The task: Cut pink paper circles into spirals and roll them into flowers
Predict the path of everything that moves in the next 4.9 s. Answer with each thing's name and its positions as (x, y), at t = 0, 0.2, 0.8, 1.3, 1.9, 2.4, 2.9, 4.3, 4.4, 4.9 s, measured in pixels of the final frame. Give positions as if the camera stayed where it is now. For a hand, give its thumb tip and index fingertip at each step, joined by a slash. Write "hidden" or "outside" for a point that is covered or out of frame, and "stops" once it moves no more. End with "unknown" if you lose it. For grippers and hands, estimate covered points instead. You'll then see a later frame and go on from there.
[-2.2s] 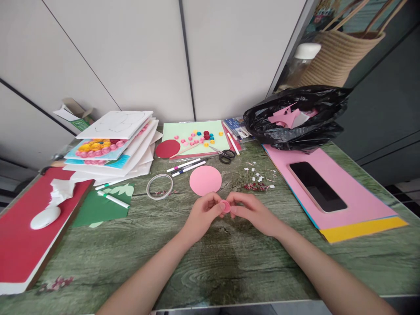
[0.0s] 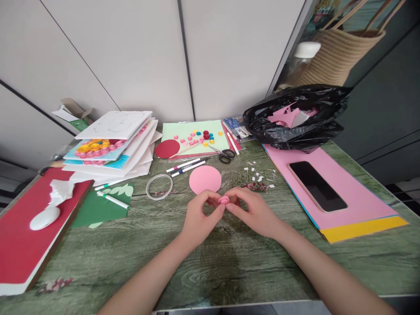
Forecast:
rolled pink paper flower: (224, 200) (225, 202) (226, 205) (225, 205) (227, 210) (226, 203) stops
left hand: (224, 204)/(224, 203) (223, 206)/(224, 205) (226, 208)/(223, 210) (224, 209)/(223, 209) (232, 210)/(226, 214) (227, 204)/(225, 207) (230, 208)/(224, 211) stops
right hand: (226, 206)/(223, 203) (228, 207)/(226, 206) (228, 209)/(228, 211) (227, 209)/(228, 211) (226, 206)/(230, 215) (226, 204)/(229, 211) (227, 208)/(230, 214) stops

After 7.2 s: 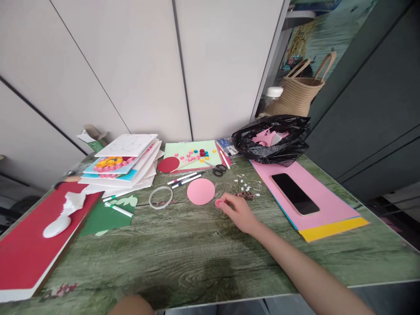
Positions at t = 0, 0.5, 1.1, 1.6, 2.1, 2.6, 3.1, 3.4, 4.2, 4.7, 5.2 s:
rolled pink paper flower: (219, 203) (219, 203) (223, 195) (225, 198) (228, 196) (226, 193) (225, 193) (226, 194) (222, 194) (182, 160) (192, 155)
right hand: (218, 203)/(223, 211) (218, 203)/(223, 211) (226, 197)/(224, 203) (225, 200)/(227, 207) (227, 196)/(230, 204) (226, 195)/(226, 198) (225, 196)/(226, 198) (225, 196)/(226, 199) (223, 197)/(223, 199) (223, 199)/(221, 197) (222, 203)/(219, 199)

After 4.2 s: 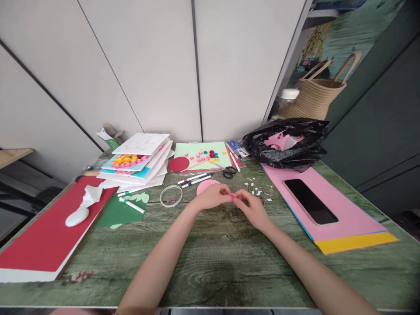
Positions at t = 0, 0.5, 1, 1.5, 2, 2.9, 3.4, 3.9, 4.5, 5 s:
rolled pink paper flower: (233, 197) (193, 160) (202, 156) (204, 155) hidden hidden hidden hidden hidden hidden
pink paper circle: (207, 186) (207, 186) (207, 186) (207, 186) (207, 186) (213, 190) (207, 181) (211, 188) (202, 179) (199, 176)
black-handled scissors: (224, 170) (224, 170) (224, 170) (224, 170) (224, 170) (224, 170) (224, 170) (224, 170) (224, 170) (238, 183)
left hand: (233, 198)/(230, 199) (197, 158)/(196, 161) (203, 154)/(203, 155) (206, 151)/(204, 152) (215, 184)/(211, 178) (206, 179)/(204, 179) (204, 178)/(205, 181) (204, 182)/(201, 171) (202, 185)/(202, 175) (207, 186)/(206, 178)
right hand: (234, 200)/(234, 202) (234, 202)/(232, 199) (233, 205)/(230, 202) (234, 207)/(230, 203) (235, 204)/(231, 203) (236, 202)/(233, 201) (235, 200)/(233, 199) (228, 205)/(222, 197) (229, 174)/(230, 170) (238, 188)/(235, 189)

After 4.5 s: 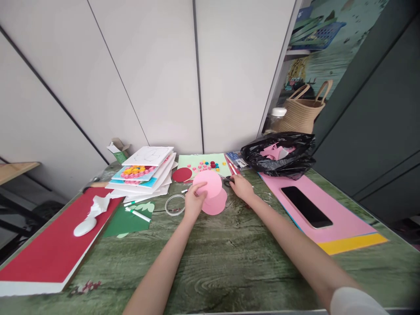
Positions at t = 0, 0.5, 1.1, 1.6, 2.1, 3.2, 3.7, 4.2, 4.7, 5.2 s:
pink paper circle: (207, 185) (206, 181) (212, 185) (213, 187) (215, 189) (215, 190) (214, 190) (215, 190) (214, 189) (218, 191)
black-handled scissors: (225, 179) (238, 190) (235, 208) (234, 212) (235, 212) (233, 213) (233, 213) (232, 214) (231, 214) (235, 211)
left hand: (205, 192)/(205, 183) (211, 192)/(209, 185) (221, 199)/(210, 186) (222, 202)/(210, 187) (223, 204)/(212, 189) (221, 204)/(211, 190) (222, 204)/(211, 190) (221, 203)/(211, 190) (219, 203)/(210, 188) (224, 205)/(216, 191)
right hand: (230, 182)/(230, 179) (238, 195)/(236, 196) (237, 214)/(230, 217) (235, 219)/(229, 221) (235, 219)/(229, 221) (234, 221)/(228, 222) (234, 221)/(227, 223) (233, 220)/(227, 223) (232, 220)/(229, 226) (235, 218)/(232, 220)

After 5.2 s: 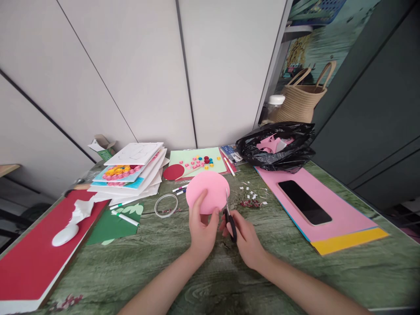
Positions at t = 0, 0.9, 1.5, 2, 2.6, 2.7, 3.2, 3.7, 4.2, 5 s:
left hand: (214, 208)/(206, 192) (213, 207)/(204, 191) (212, 205)/(202, 189) (217, 210)/(208, 193) (216, 209)/(210, 195) (216, 209)/(213, 198) (213, 206)/(211, 198) (212, 205)/(207, 192) (213, 206)/(206, 192) (214, 207)/(210, 194)

